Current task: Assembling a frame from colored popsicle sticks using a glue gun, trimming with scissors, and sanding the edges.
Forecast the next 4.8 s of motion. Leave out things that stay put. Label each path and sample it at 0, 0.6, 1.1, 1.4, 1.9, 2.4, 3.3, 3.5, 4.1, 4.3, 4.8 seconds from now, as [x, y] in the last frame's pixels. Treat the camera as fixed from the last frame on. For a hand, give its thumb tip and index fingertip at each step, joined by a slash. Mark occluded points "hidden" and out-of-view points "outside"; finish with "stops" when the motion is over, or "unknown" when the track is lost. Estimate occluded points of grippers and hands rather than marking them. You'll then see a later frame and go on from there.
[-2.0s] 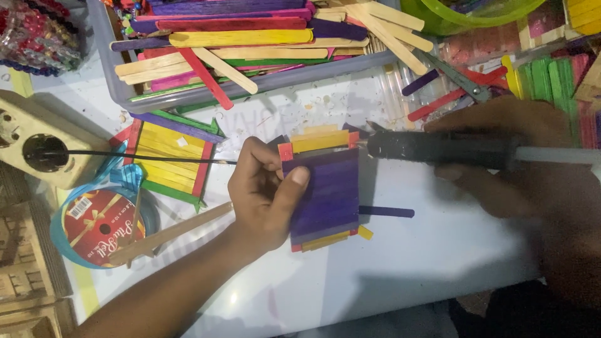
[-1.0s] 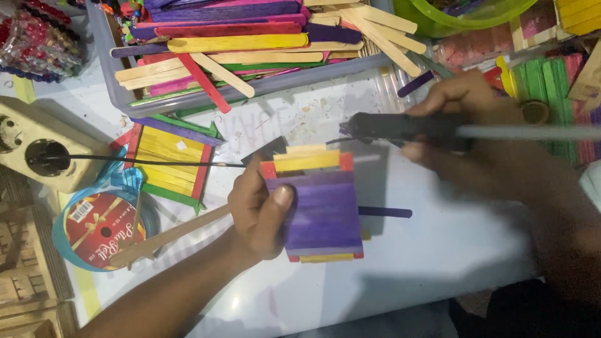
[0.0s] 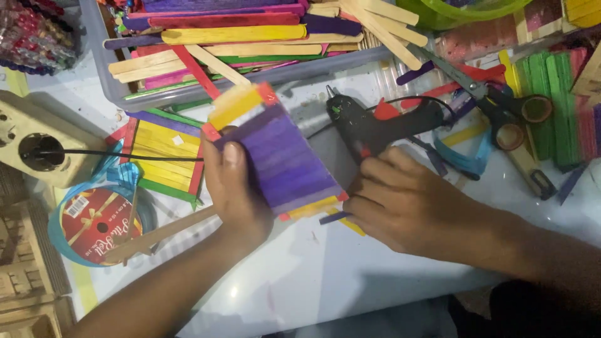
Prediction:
purple popsicle stick panel with red and yellow border: [275, 158] [334, 194] [345, 197] [344, 197] [343, 197] [340, 199] [338, 198] [334, 197] [333, 198] [333, 194] [334, 192]
purple popsicle stick: [338, 217] [393, 163] [365, 166] [358, 164] [357, 165] [374, 170] [375, 171] [374, 173] [375, 177] [370, 168] [366, 163]
left hand: [230, 146]/[232, 108] [318, 177]/[306, 169] [339, 188]/[321, 163] [337, 186]/[320, 164] [331, 181]/[320, 167] [313, 169]/[314, 167] [318, 177]/[318, 165] [316, 173]/[317, 164] [312, 165]/[310, 166] [301, 158]/[302, 159] [299, 156]/[298, 158]
right hand: [339, 207]/[361, 208] [404, 174]/[423, 162] [372, 167]/[378, 160] [369, 162]/[377, 167] [361, 163]/[368, 171] [365, 167]/[363, 175] [371, 168]/[364, 174] [368, 164]/[360, 177] [366, 183]/[359, 177] [367, 180]/[385, 159] [394, 158]/[391, 159]

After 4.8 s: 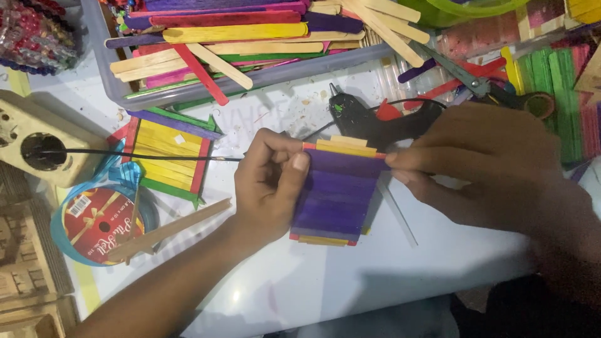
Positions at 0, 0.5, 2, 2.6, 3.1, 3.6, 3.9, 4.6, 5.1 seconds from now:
purple popsicle stick panel with red and yellow border: [336, 192] [338, 193] [356, 201] [358, 203] [357, 204] [390, 179] [328, 124] [295, 182] [297, 165]
purple popsicle stick: [368, 163] [370, 164] [384, 174] [386, 172] [386, 175] [385, 171] [384, 168] [381, 179] [377, 178]
left hand: [301, 156]/[300, 158] [299, 161]/[300, 161] [303, 169]/[319, 177] [312, 180]/[320, 183] [311, 185]/[324, 179] [254, 173]/[263, 114] [318, 201]/[320, 173] [350, 204]/[350, 184] [352, 196]/[347, 171]
right hand: [396, 158]/[393, 159] [396, 160]/[392, 160] [396, 173]/[396, 172] [399, 168]/[398, 168] [400, 172]/[400, 176] [475, 234]/[479, 195] [379, 180]/[379, 177] [367, 190]/[371, 179] [361, 193]/[363, 182]

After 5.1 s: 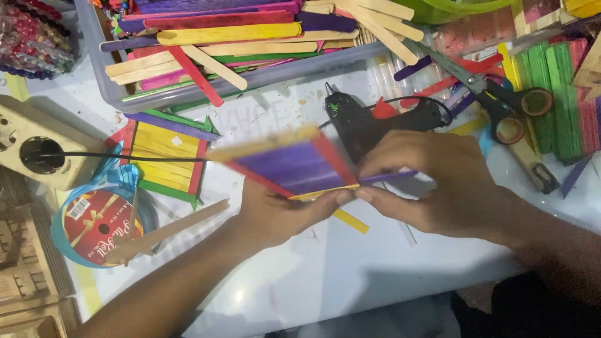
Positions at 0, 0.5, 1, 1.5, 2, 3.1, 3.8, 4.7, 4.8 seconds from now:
purple popsicle stick panel with red and yellow border: [293, 165] [292, 129] [297, 139] [347, 194] [339, 206] [353, 193] [352, 201] [346, 208] [343, 210]
purple popsicle stick: [374, 177] [372, 174] [372, 169] [370, 170] [359, 177] [377, 154] [379, 170] [372, 181] [368, 182]
left hand: [348, 196]/[343, 171] [340, 189]/[332, 161] [342, 182]/[337, 158] [316, 192]/[328, 158] [338, 188]/[337, 158] [307, 181]/[320, 160] [307, 179]/[314, 188] [328, 209]/[335, 168] [335, 192]/[334, 178]
right hand: [358, 192]/[360, 181] [358, 191]/[357, 170] [353, 182]/[359, 164] [380, 153]/[387, 168] [365, 180]/[365, 161] [397, 149]/[396, 138] [391, 166]/[393, 156] [377, 187]/[384, 169] [376, 187]/[376, 167]

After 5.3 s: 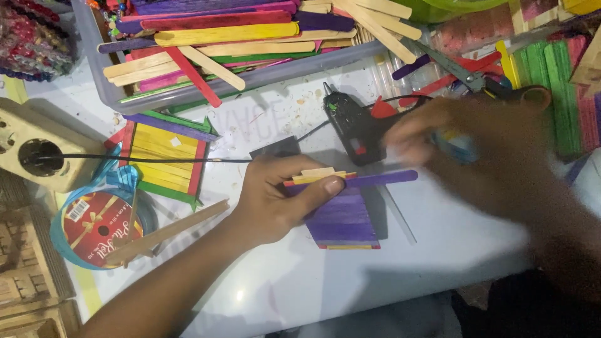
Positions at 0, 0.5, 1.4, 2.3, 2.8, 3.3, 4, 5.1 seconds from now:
purple popsicle stick panel with red and yellow border: [334, 209] [333, 206] [322, 205] [298, 268] [285, 109] [178, 80] [228, 109] [212, 123]
purple popsicle stick: [355, 182] [348, 174] [332, 153] [353, 199] [367, 158] [294, 103] [342, 149] [336, 149]
scissors with black and orange handles: [484, 88] [484, 88] [485, 101] [487, 157] [512, 98] [439, 128] [359, 202] [337, 190]
left hand: [338, 183]/[338, 188] [336, 186]/[336, 160] [317, 163]/[318, 142] [330, 187]/[357, 191] [335, 220]/[358, 156] [269, 132]/[285, 149] [304, 165]/[316, 183] [299, 167]/[307, 183]
right hand: [408, 150]/[394, 140] [470, 103]/[447, 107] [492, 109]/[483, 86] [369, 208]/[392, 170] [385, 148]/[416, 119] [418, 212]/[395, 135] [377, 276]/[347, 198] [370, 273]/[330, 183]

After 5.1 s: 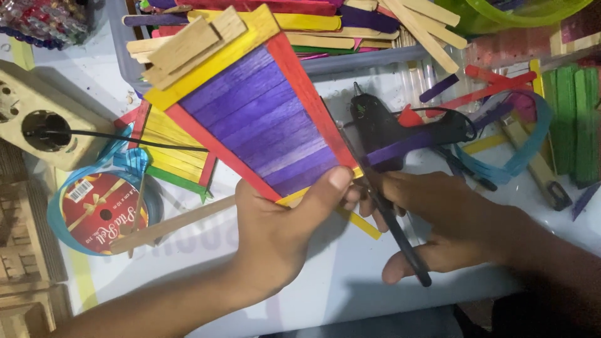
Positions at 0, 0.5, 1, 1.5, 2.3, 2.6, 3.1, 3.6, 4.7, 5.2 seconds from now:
purple popsicle stick panel with red and yellow border: [252, 113] [254, 115] [250, 111] [253, 118] [259, 115] [258, 115] [260, 114] [263, 113] [275, 95] [303, 141]
scissors with black and orange handles: [378, 197] [378, 203] [377, 204] [380, 202] [387, 199] [379, 196] [397, 210] [387, 208] [487, 142] [514, 125]
left hand: [341, 169]/[345, 186] [342, 172]/[345, 189] [340, 171]/[344, 184] [345, 177]/[349, 195] [345, 174]/[348, 192] [342, 175]/[347, 192] [347, 176]/[351, 195] [348, 177]/[349, 197] [334, 152]/[354, 137] [338, 182]/[340, 146]
right hand: [390, 283]/[351, 186] [390, 288]/[361, 195] [377, 278]/[346, 181] [383, 284]/[348, 198] [387, 285]/[345, 195] [377, 278]/[343, 181] [389, 284]/[347, 192] [377, 278]/[348, 176] unknown

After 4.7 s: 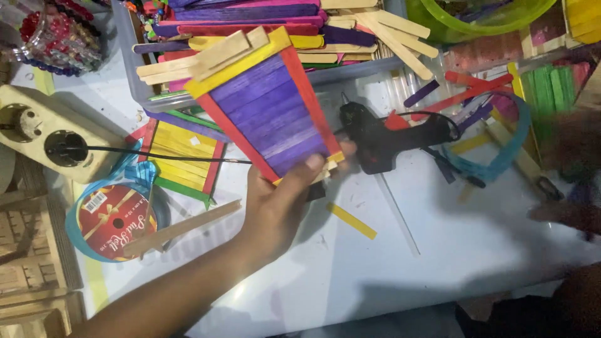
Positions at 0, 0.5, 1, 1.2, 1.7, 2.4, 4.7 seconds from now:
purple popsicle stick panel with red and yellow border: [266, 111] [291, 149] [368, 253] [373, 250] [401, 283] [337, 224] [325, 252]
scissors with black and orange handles: [462, 144] [490, 127] [504, 135] stops
black sandpaper piece with green back: [316, 190] [316, 190] [316, 190] [316, 190] [385, 99] [351, 225] [371, 148]
left hand: [320, 158]/[338, 145] [323, 184]/[325, 153] [348, 238]/[352, 220] [316, 265]/[361, 235] [337, 254]/[382, 234] [342, 188]/[341, 165] [342, 237]/[340, 209]

